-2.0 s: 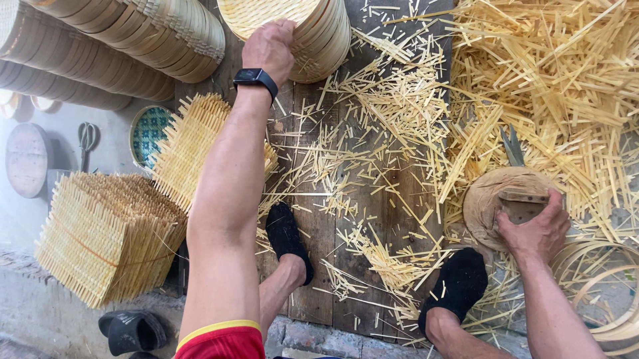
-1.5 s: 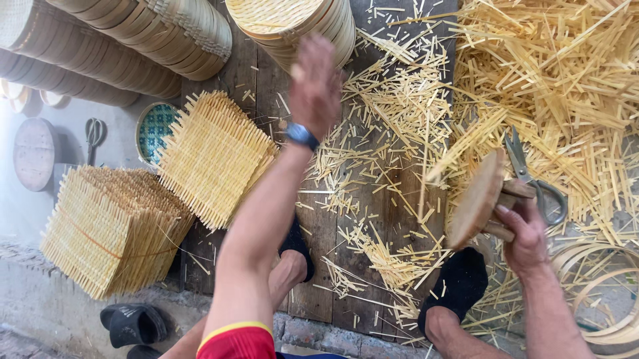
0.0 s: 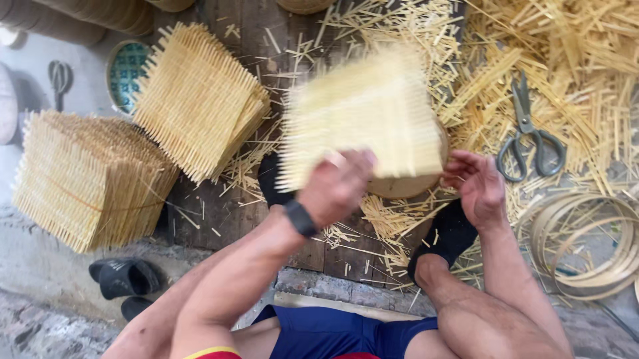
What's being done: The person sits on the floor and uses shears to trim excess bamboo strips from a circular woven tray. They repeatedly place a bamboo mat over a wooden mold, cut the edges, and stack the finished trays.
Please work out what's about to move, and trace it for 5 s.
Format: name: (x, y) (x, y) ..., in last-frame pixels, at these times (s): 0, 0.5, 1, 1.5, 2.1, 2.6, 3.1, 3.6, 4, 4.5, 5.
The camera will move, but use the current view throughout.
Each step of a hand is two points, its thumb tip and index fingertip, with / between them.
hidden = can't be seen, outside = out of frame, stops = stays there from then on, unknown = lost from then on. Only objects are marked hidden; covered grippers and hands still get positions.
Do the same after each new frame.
woven bamboo mat: (361, 118) (409, 149) (413, 143) (408, 154) (408, 154) (408, 154) (408, 154) (408, 154) (408, 154) (408, 154) (422, 156)
thin bamboo hoop: hidden (592, 252) (592, 252) outside (489, 182) (426, 172) (403, 154) (405, 154) (408, 156) (410, 157) (417, 163)
left hand: (354, 178)/(370, 158) (357, 151)/(345, 136) (359, 149)/(352, 137) (338, 117)/(311, 97) (384, 126)/(391, 154) (346, 117)/(349, 143) (353, 143)/(351, 129) (355, 149)/(351, 140) (356, 153)/(352, 145) (359, 154)/(355, 149) (417, 119)/(419, 103)
right hand: (490, 163)/(459, 159) (451, 167)/(456, 162) (501, 179)/(522, 174) (596, 270)/(597, 268) outside/(576, 189) (528, 159)/(495, 180) (458, 164)/(463, 159) (461, 160)/(463, 157) (465, 158)/(468, 154) (466, 157)/(471, 152) (371, 212)/(379, 172)

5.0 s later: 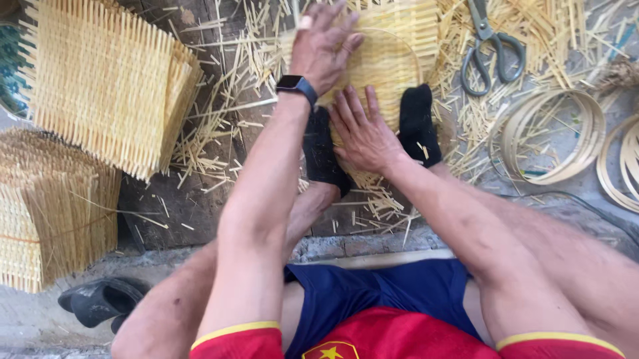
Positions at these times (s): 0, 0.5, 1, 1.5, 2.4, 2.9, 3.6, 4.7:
round wooden mold: hidden hidden hidden hidden hidden (375, 59) (352, 81) (359, 88)
woven bamboo mat: (371, 75) (356, 87) (354, 88) (351, 94) (352, 95) (386, 49) (356, 79) (361, 88)
thin bamboo hoop: (367, 85) (359, 82) (354, 89) (351, 95) (352, 95) (379, 59) (352, 81) (360, 88)
large metal shears: (486, 40) (486, 40) (486, 40) (486, 40) (486, 40) (486, 40) (470, 73) (410, 65)
left hand: (357, 33)/(354, 14) (350, 24)/(347, 28) (349, 21)/(338, 42) (343, 20)/(335, 31) (306, 64)/(300, 68) (365, 78)/(365, 58) (364, 92)/(344, 42) (387, 105)/(360, 55)
right hand: (334, 153)/(331, 106) (350, 77)/(345, 57) (374, 19)/(386, 50) (374, 13)/(376, 39) (332, 21)/(340, 15) (521, 84)/(528, 81) (455, 108)/(464, 105) (433, 70)/(446, 63)

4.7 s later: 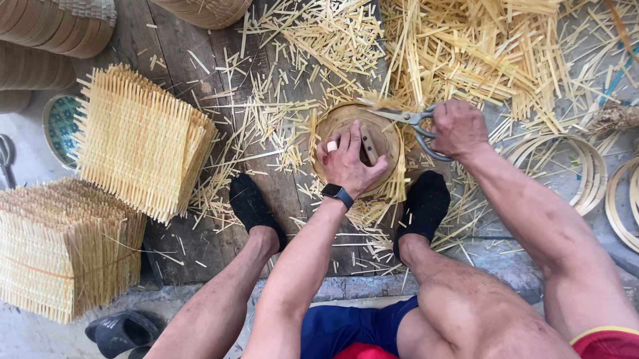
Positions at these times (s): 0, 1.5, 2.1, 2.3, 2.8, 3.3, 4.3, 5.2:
left hand: (385, 162)/(357, 119) (379, 168)/(340, 122) (372, 181)/(358, 125) (364, 187)/(363, 128) (385, 160)/(353, 122) (377, 175)/(379, 133) (372, 184)/(372, 125) (368, 185)/(383, 136)
right hand: (436, 123)/(449, 116) (429, 130)/(452, 107) (419, 136)/(440, 116) (436, 128)/(448, 112) (431, 129)/(444, 121) (425, 133)/(448, 111) (431, 122)/(448, 115) (430, 127)/(444, 113)

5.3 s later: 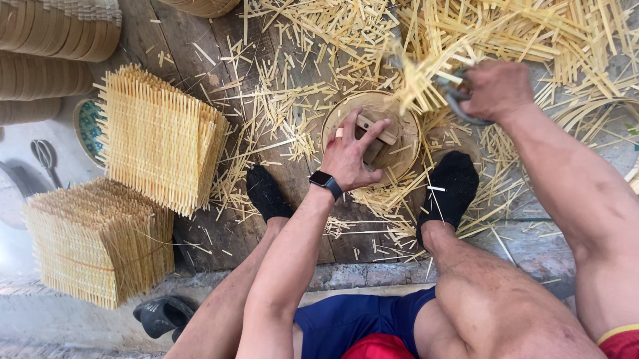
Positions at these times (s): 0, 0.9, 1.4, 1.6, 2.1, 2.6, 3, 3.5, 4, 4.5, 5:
round wooden mold: (372, 139) (377, 144) (369, 149) (373, 147) (366, 135) (365, 134) (368, 117) (386, 109) (370, 132) (378, 136) (394, 114)
woven bamboo mat: (372, 139) hidden hidden hidden hidden hidden (360, 112) (375, 91) (286, 121) (313, 118) (336, 121)
thin bamboo hoop: (371, 139) (377, 144) (369, 149) (373, 147) (365, 135) (365, 134) (364, 114) (379, 98) (286, 121) (313, 118) (336, 121)
large metal shears: (439, 80) (500, 48) stops
left hand: (380, 174)/(387, 120) (389, 97)/(385, 91) (331, 135)/(324, 130) (331, 132)/(324, 128) (353, 177)/(348, 181) (351, 177)/(347, 179) (334, 162)/(326, 139) (346, 120)/(349, 103) (215, 104)/(238, 108) (246, 88)/(261, 88) (283, 86)/(293, 98)
right hand: (460, 96)/(479, 94) (411, 129)/(419, 124) (410, 145)/(417, 139) (412, 143)/(418, 138) (412, 143)/(418, 140) (409, 143)/(419, 142) (378, 157)/(419, 95) (386, 148)/(407, 93) (397, 146)/(388, 108) (410, 143)/(408, 125) (399, 142)/(393, 124)

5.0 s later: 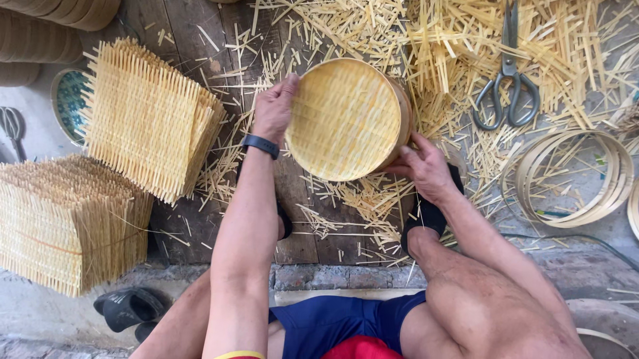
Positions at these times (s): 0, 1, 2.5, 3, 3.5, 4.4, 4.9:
round wooden mold: (401, 120) (358, 117) (358, 117) (358, 117) (358, 117) (358, 117) hidden
woven bamboo mat: (342, 120) outside outside stops
thin bamboo hoop: (342, 120) outside outside stops
woven bamboo mat: (145, 120) (145, 120) (145, 120) (152, 119) (162, 123) (177, 125) (361, 112)
left hand: (295, 78)/(302, 93) outside (193, 54)/(129, 15) (204, 156)/(169, 138) (220, 173)/(203, 156) (210, 176)/(218, 139) (346, 174)/(346, 145)
right hand: (403, 147)/(398, 130) (415, 167)/(418, 165) (414, 159)/(419, 157) (412, 160)/(416, 159) (416, 161)/(419, 161) (422, 146)/(422, 143) (416, 121)/(421, 109)

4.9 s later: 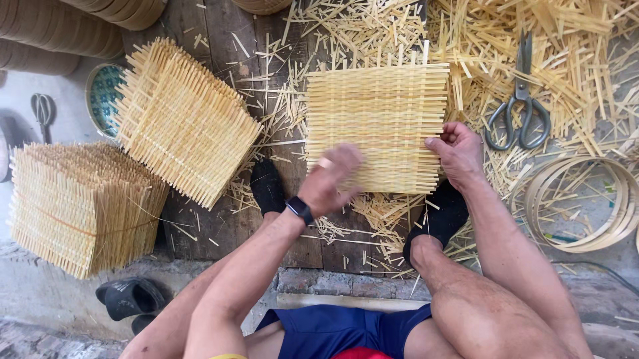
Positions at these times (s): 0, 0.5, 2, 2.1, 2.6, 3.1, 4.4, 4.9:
thin bamboo hoop: (581, 202) (581, 202) (439, 215) (469, 161) (398, 141) (376, 120) (385, 134) (385, 135)
left hand: (356, 185)/(360, 156) (326, 141)/(320, 132) (455, 177)/(481, 199) (364, 130)/(387, 134) (295, 125)/(302, 153) (290, 108)/(307, 118) (333, 137)/(328, 133) (334, 138)/(328, 135)
right hand: (427, 140)/(433, 130) (429, 139)/(438, 126) (630, 244)/(573, 254) (636, 173)/(548, 201) (482, 114)/(461, 140) (446, 125)/(447, 118) (435, 132)/(437, 126) (431, 136)/(437, 128)

